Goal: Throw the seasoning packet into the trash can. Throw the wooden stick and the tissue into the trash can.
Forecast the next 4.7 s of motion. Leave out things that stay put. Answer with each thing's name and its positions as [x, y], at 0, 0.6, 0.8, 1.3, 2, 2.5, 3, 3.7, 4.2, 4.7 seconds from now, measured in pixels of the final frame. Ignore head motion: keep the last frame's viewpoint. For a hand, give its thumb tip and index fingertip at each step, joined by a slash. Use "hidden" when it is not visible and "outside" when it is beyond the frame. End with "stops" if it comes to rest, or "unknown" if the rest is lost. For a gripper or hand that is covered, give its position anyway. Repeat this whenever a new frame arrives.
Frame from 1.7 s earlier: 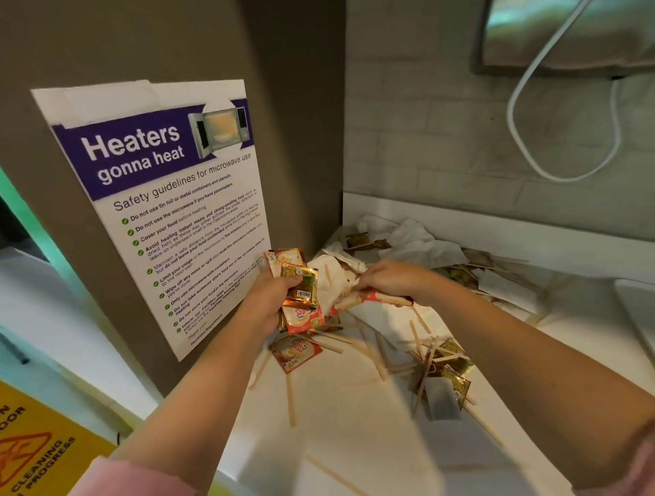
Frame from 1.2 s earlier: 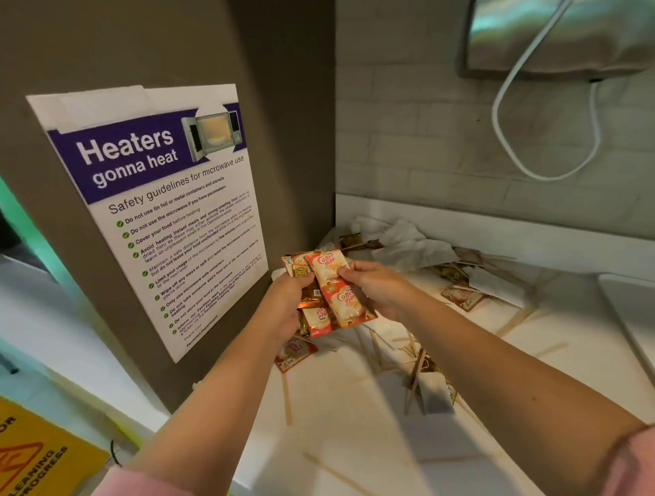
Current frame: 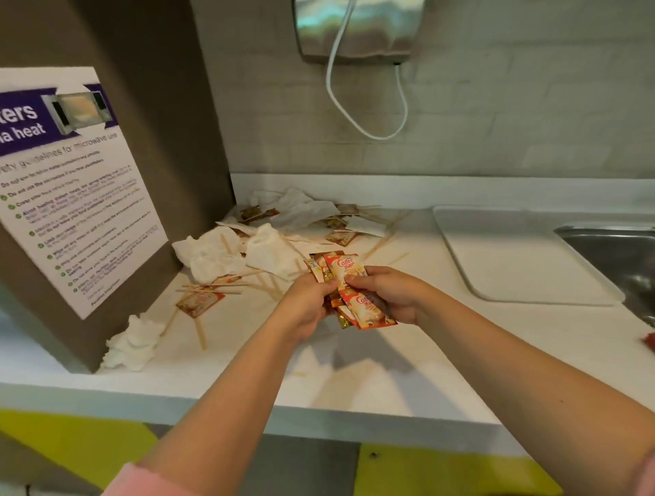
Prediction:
bunch of gold and orange seasoning packets: [330, 286] [544, 452] outside outside outside outside hidden hidden hidden hidden
orange seasoning packet strip: [358, 291] [589, 440] outside outside outside outside hidden hidden hidden hidden
left hand: [339, 282]/[346, 270] [578, 451]/[577, 436] outside outside outside [453, 435]/[474, 425] [321, 349]/[333, 346] [264, 294]/[275, 290] [262, 291]/[274, 293] [276, 293]/[279, 289]
right hand: [342, 280]/[335, 282] [578, 446]/[555, 435] outside outside outside [496, 454]/[485, 436] [353, 335]/[350, 337] [298, 289]/[326, 274] [318, 301]/[330, 289] [311, 289]/[313, 280]

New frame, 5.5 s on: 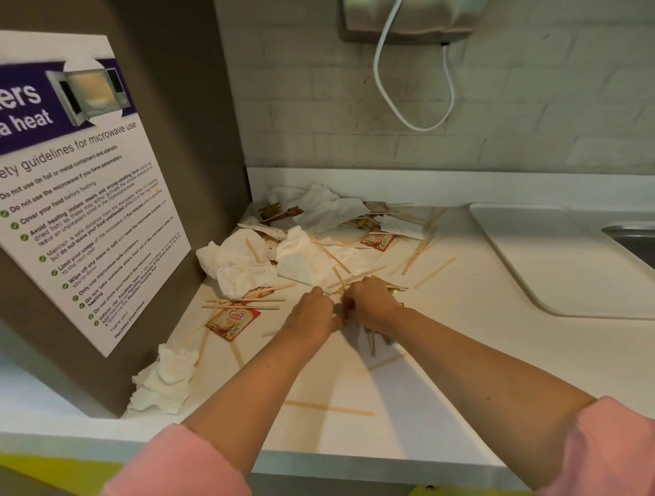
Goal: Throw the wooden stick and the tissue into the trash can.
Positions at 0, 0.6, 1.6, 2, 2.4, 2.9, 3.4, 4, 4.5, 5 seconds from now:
bundle of wooden sticks: [338, 302] [335, 302] [363, 223] [305, 232] [290, 255] [232, 261] [167, 259] [216, 272] [328, 270] [524, 341]
small crumpled white tissue: [164, 379] [164, 379] [164, 379] [164, 379] [164, 379] [161, 386] [158, 392] [267, 277] [344, 292] [537, 358]
left hand: [339, 316]/[328, 313] [311, 316]/[309, 315] [286, 286]/[294, 281] [292, 255]/[305, 258] [293, 247]/[304, 259] [232, 244]/[245, 246] [173, 255]/[185, 267] [218, 268]/[231, 272] [336, 275]/[349, 275] [541, 348]/[527, 326]
right hand: [343, 306]/[344, 307] [344, 290]/[354, 282] [365, 225]/[361, 233] [325, 238]/[317, 246] [306, 267]/[293, 261] [255, 311]/[259, 290] [168, 402]/[155, 371] [260, 272]/[262, 267] [344, 280]/[335, 283] [546, 356]/[529, 363]

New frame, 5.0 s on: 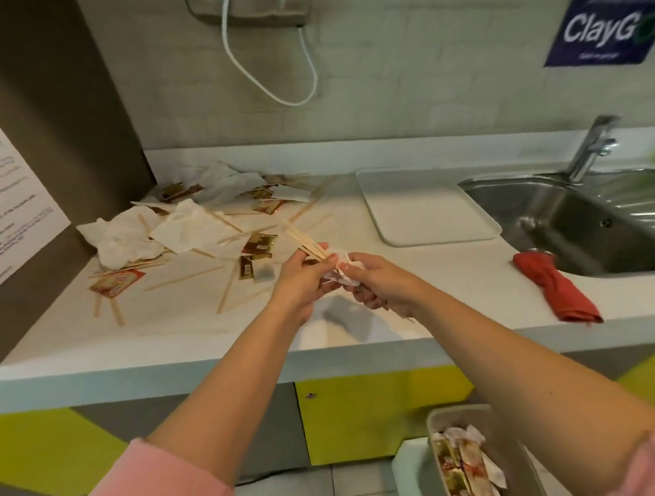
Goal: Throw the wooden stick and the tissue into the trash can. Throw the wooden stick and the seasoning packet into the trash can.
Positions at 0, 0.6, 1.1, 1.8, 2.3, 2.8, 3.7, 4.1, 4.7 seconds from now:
bundle of wooden sticks: [317, 253] [481, 403] [514, 469] [484, 475] [484, 475] [484, 475] hidden hidden hidden
small crumpled white tissue: [345, 269] [528, 425] [533, 484] [459, 445] [459, 445] [459, 445] hidden hidden hidden
bundle of wooden sticks: hidden hidden hidden hidden hidden hidden [208, 325] [206, 319] [205, 309]
left hand: [335, 257]/[329, 245] [512, 418]/[515, 419] [495, 470]/[490, 469] [465, 432]/[472, 430] [426, 374]/[436, 384] [287, 311]/[294, 310] [195, 319]/[192, 321] [192, 306]/[189, 313] [190, 308]/[187, 313]
right hand: [337, 263]/[329, 271] [523, 433]/[512, 432] [544, 484]/[549, 495] [490, 446]/[493, 456] [425, 412]/[431, 400] [320, 319]/[320, 322] [259, 288]/[262, 295] [256, 260]/[251, 266] [284, 253]/[289, 252]

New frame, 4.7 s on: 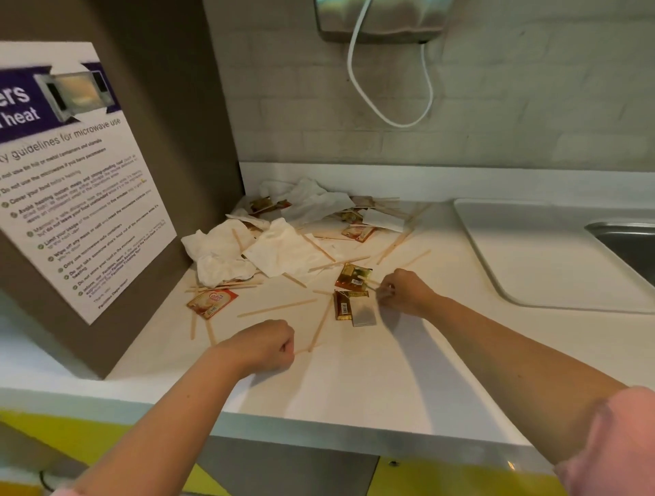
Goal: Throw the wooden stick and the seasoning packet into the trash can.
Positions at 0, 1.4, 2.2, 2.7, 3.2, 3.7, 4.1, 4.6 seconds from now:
bundle of wooden sticks: [300, 351] [303, 303] [293, 268] [323, 281] [292, 274] [291, 277] [309, 276] [293, 279]
brown and silver seasoning packet: [354, 308] [354, 308] [354, 308] [354, 308] [354, 308] [335, 298] [325, 257] [307, 257]
left hand: [284, 346]/[282, 354] [297, 302]/[289, 299] [289, 280]/[301, 279] [313, 233]/[336, 258] [288, 249]/[297, 257] [302, 252]/[305, 260] [332, 253]/[332, 258] [309, 257]/[308, 259]
right hand: [383, 294]/[385, 292] [358, 294]/[364, 297] [351, 279]/[356, 289] [321, 264]/[328, 277] [334, 280]/[323, 273] [335, 300]/[332, 289] [321, 242]/[330, 257] [347, 283]/[344, 262]

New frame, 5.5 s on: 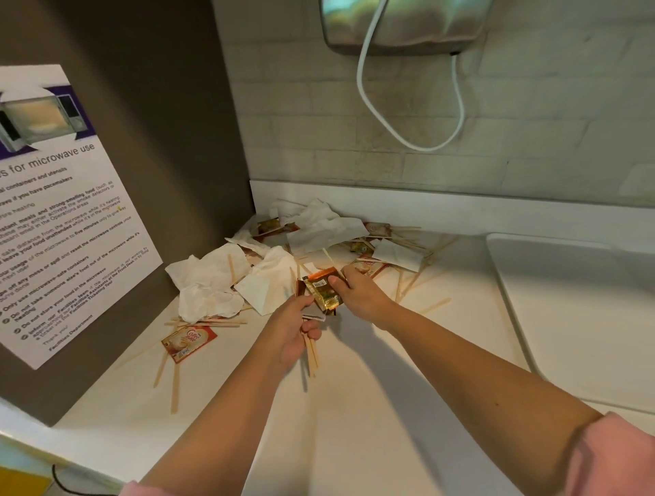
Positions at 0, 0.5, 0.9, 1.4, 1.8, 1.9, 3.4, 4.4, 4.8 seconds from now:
bundle of wooden sticks: [308, 332] [322, 331] [322, 324] [322, 318] [321, 320] [319, 321] outside outside outside
brown and silver seasoning packet: [309, 305] [305, 293] [305, 283] [306, 278] [305, 278] [303, 279] outside hidden hidden
gold seasoning packet: [323, 289] [321, 304] [329, 289] [331, 286] [329, 286] [328, 287] outside outside hidden
pair of wooden sticks: hidden [406, 295] [406, 295] [393, 298] [381, 294] [379, 295] outside outside outside
left hand: [312, 300]/[318, 298] [325, 279]/[335, 298] [329, 281]/[331, 286] [330, 276]/[334, 282] [330, 277]/[333, 283] [328, 278]/[331, 283] outside outside outside
right hand: [328, 274]/[332, 283] [334, 288]/[331, 290] [381, 279]/[365, 264] [411, 289]/[391, 280] [394, 291]/[389, 290] [392, 295]/[391, 290] outside outside outside

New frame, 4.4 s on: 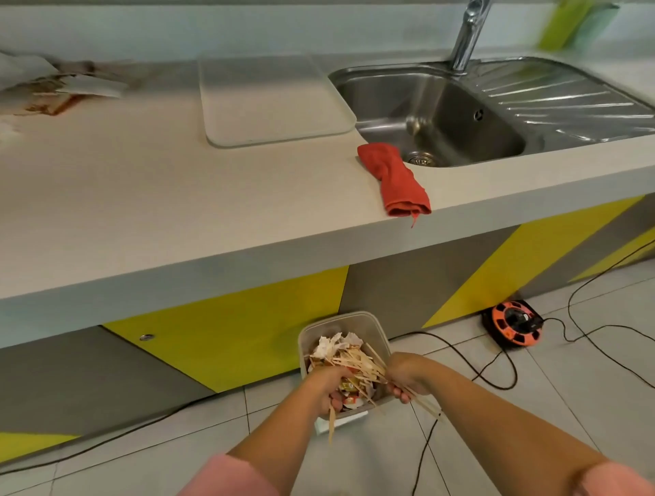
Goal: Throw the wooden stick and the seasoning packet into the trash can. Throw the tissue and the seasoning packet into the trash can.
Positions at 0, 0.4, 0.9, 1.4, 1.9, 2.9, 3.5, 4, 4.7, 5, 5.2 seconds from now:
bundle of wooden sticks: [336, 394] [349, 365] [330, 380] [330, 380] hidden hidden hidden hidden hidden hidden hidden
pair of wooden sticks: [399, 386] [363, 375] [363, 375] [363, 375] hidden hidden hidden hidden hidden hidden hidden
left hand: [351, 380]/[347, 383] [347, 328]/[357, 348] [324, 333]/[328, 339] [223, 335]/[223, 322] outside/[12, 244] outside outside outside outside outside outside
right hand: [395, 375]/[386, 386] [365, 348]/[365, 356] [340, 335]/[335, 340] [216, 319]/[227, 314] outside outside outside outside/[3, 103] outside outside outside

